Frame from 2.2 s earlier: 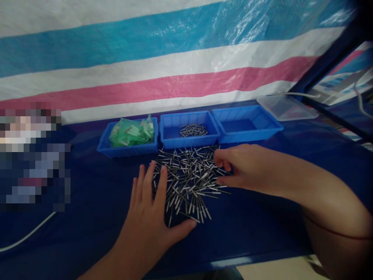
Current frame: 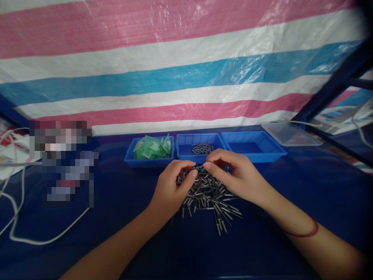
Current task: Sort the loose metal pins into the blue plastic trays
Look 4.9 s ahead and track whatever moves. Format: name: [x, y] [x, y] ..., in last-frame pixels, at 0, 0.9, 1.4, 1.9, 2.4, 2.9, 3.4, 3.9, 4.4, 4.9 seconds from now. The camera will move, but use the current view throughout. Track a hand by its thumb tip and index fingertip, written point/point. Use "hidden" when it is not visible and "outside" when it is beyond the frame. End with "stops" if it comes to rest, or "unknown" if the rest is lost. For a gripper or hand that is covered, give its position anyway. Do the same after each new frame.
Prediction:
thin metal pin: [199, 166] [239, 146] [239, 146] [239, 146] [239, 146] hidden hidden hidden hidden hidden
thin metal pin: hidden hidden [194, 175] [194, 175] [196, 170] [240, 143] [239, 145] [238, 148] stops
thin metal pin: hidden hidden hidden hidden hidden hidden hidden [201, 181] [194, 170] [198, 174]
left hand: [195, 173]/[195, 166] [203, 190]/[200, 192] [193, 173]/[193, 175] [193, 172]/[195, 172] [194, 173]/[194, 173] [215, 221]/[210, 200] [208, 204]/[207, 201] [202, 184]/[203, 184] [194, 175]/[194, 173] [200, 180]/[202, 179]
right hand: [209, 164]/[209, 167] [205, 159]/[204, 162] [198, 180]/[192, 181] [198, 180]/[192, 183] [202, 174]/[201, 175] [244, 138]/[245, 142] [222, 152]/[221, 152] [205, 177]/[202, 177] [204, 171]/[205, 175] [203, 174]/[205, 175]

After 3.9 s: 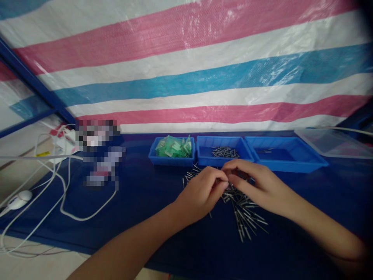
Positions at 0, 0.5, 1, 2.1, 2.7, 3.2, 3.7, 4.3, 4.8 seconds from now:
thin metal pin: [227, 180] [220, 169] [224, 173] [273, 141] [271, 147] [268, 153] [268, 153] [268, 153] hidden
thin metal pin: hidden hidden hidden hidden hidden [222, 174] [224, 173] [219, 173] [272, 139]
left hand: [225, 185]/[226, 185] [217, 175]/[216, 173] [223, 180]/[224, 180] [235, 217]/[233, 201] [227, 199]/[227, 197] [219, 179]/[224, 178] [223, 179]/[227, 178] [223, 179]/[216, 177] [227, 193]/[226, 189]
right hand: [229, 178]/[225, 178] [228, 172]/[228, 177] [227, 174]/[228, 176] [277, 145]/[287, 151] [241, 160]/[246, 163] [232, 172]/[230, 168] [227, 174]/[226, 173] [228, 178]/[225, 180] [279, 143]/[283, 146]

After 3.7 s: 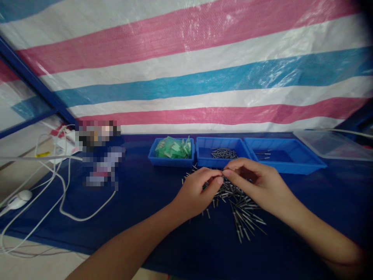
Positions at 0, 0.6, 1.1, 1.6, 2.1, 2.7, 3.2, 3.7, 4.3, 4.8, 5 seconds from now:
thin metal pin: [223, 174] [218, 174] [271, 141] hidden hidden hidden hidden hidden hidden hidden hidden
thin metal pin: hidden hidden hidden hidden hidden [229, 185] [219, 176] [219, 174] [219, 173] [215, 170] [215, 172]
left hand: [222, 180]/[225, 179] [221, 180]/[215, 178] [225, 194]/[224, 190] [259, 259]/[259, 238] [238, 217]/[236, 215] [226, 191]/[224, 188] [218, 179]/[219, 178] [218, 178]/[219, 179] [221, 179]/[222, 176] [217, 176]/[218, 172] [219, 177]/[217, 173]
right hand: [226, 175]/[225, 174] [226, 179]/[224, 181] [278, 145]/[282, 148] [258, 150]/[262, 149] [240, 163]/[243, 164] [230, 190]/[223, 192] [218, 182]/[214, 179] [223, 174]/[222, 175] [224, 177]/[224, 176] [225, 175]/[222, 172] [226, 176]/[220, 174]

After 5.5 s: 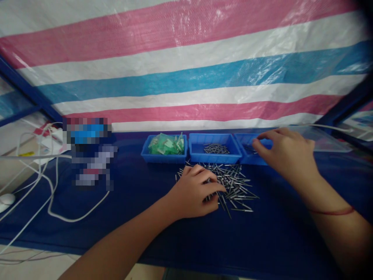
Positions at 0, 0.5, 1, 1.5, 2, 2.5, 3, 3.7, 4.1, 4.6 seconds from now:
thin metal pin: hidden hidden [208, 169] [211, 169] [211, 167] [230, 143] [245, 146] hidden hidden hidden
left hand: [217, 197]/[224, 193] [222, 201]/[219, 201] [204, 166]/[205, 166] [215, 176]/[215, 174] [211, 173]/[212, 171] [214, 180]/[215, 166] [228, 213]/[225, 208] [229, 210]/[224, 204] [217, 178]/[216, 179] [217, 178]/[219, 177]
right hand: [257, 140]/[260, 140] [232, 155]/[231, 154] [212, 179]/[208, 178] [213, 171]/[214, 172] [215, 170]/[213, 169] [240, 150]/[238, 153] [248, 143]/[249, 142] [228, 161]/[228, 163] [217, 176]/[214, 172] [220, 177]/[216, 175]

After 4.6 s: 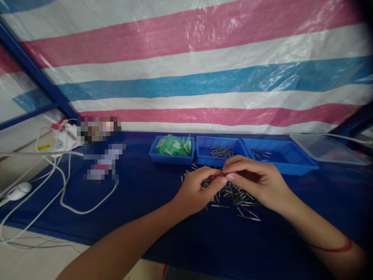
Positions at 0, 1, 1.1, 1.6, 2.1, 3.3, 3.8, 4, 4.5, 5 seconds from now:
thin metal pin: [224, 174] [216, 172] [220, 163] [266, 154] hidden hidden hidden hidden hidden hidden
thin metal pin: hidden hidden hidden hidden hidden [223, 172] [228, 156] [259, 141] hidden hidden
left hand: [225, 180]/[227, 180] [222, 177]/[217, 174] [225, 182]/[220, 171] [230, 211]/[228, 209] [230, 194]/[228, 196] [224, 179]/[223, 178] [227, 185]/[225, 176] [236, 214]/[234, 197] [230, 208]/[228, 205] [224, 204]/[225, 204]
right hand: [228, 179]/[225, 177] [225, 176]/[220, 175] [231, 167]/[227, 168] [273, 146]/[277, 148] [248, 155]/[248, 160] [228, 175]/[225, 173] [241, 162]/[238, 164] [267, 147]/[269, 150] [258, 148]/[261, 150] [232, 167]/[232, 169]

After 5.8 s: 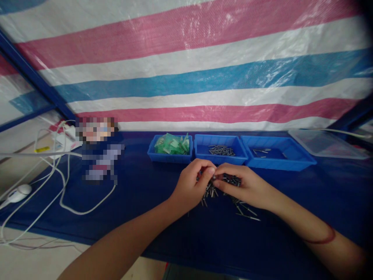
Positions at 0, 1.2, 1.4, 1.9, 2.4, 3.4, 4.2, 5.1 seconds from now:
thin metal pin: [213, 176] [216, 166] [231, 156] hidden hidden hidden hidden hidden
thin metal pin: hidden hidden hidden hidden hidden hidden [209, 167] [224, 168]
left hand: [213, 170]/[215, 172] [211, 170]/[212, 171] [214, 174]/[215, 169] [251, 232]/[258, 219] [243, 216]/[244, 215] [240, 209]/[237, 208] [208, 161]/[214, 153] [216, 182]/[220, 166]
right hand: [216, 183]/[213, 183] [221, 169]/[221, 170] [236, 156]/[236, 158] [251, 146]/[252, 140] [241, 153]/[240, 149] [236, 158]/[234, 156] [214, 179]/[214, 180] [229, 176]/[231, 179]

